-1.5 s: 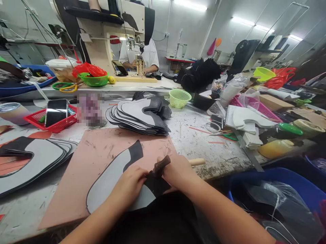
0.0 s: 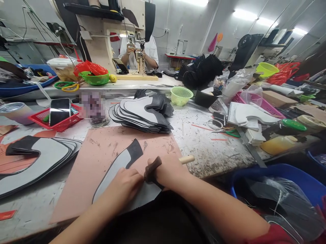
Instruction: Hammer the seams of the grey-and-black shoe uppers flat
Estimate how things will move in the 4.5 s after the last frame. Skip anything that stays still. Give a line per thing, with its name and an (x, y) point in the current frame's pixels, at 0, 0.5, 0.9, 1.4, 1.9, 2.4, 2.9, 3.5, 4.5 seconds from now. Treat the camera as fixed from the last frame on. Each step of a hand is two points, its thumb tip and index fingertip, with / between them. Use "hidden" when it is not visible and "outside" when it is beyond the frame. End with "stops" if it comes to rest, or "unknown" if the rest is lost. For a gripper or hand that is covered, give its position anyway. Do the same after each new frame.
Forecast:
wooden-handled hammer: (156, 167) (149, 169) (149, 166) (148, 166) (141, 169) (150, 160) (145, 169) (160, 159) (145, 172)
grey-and-black shoe upper: (115, 182) (129, 194) (127, 203) (135, 200) (134, 201) (149, 187) (145, 193) (151, 169) (144, 157)
left hand: (137, 179)/(143, 184) (129, 185)/(138, 185) (129, 181)/(136, 187) (126, 181)/(136, 184) (112, 193)/(128, 190) (132, 184)/(138, 187) (124, 186)/(134, 190) (143, 179)/(147, 183) (124, 197)/(135, 193)
right hand: (158, 168)/(156, 169) (150, 172)/(148, 175) (151, 169)/(149, 172) (151, 170)/(149, 173) (142, 172)/(141, 175) (153, 164)/(150, 165) (148, 172)/(146, 176) (161, 162)/(158, 163) (146, 173)/(144, 176)

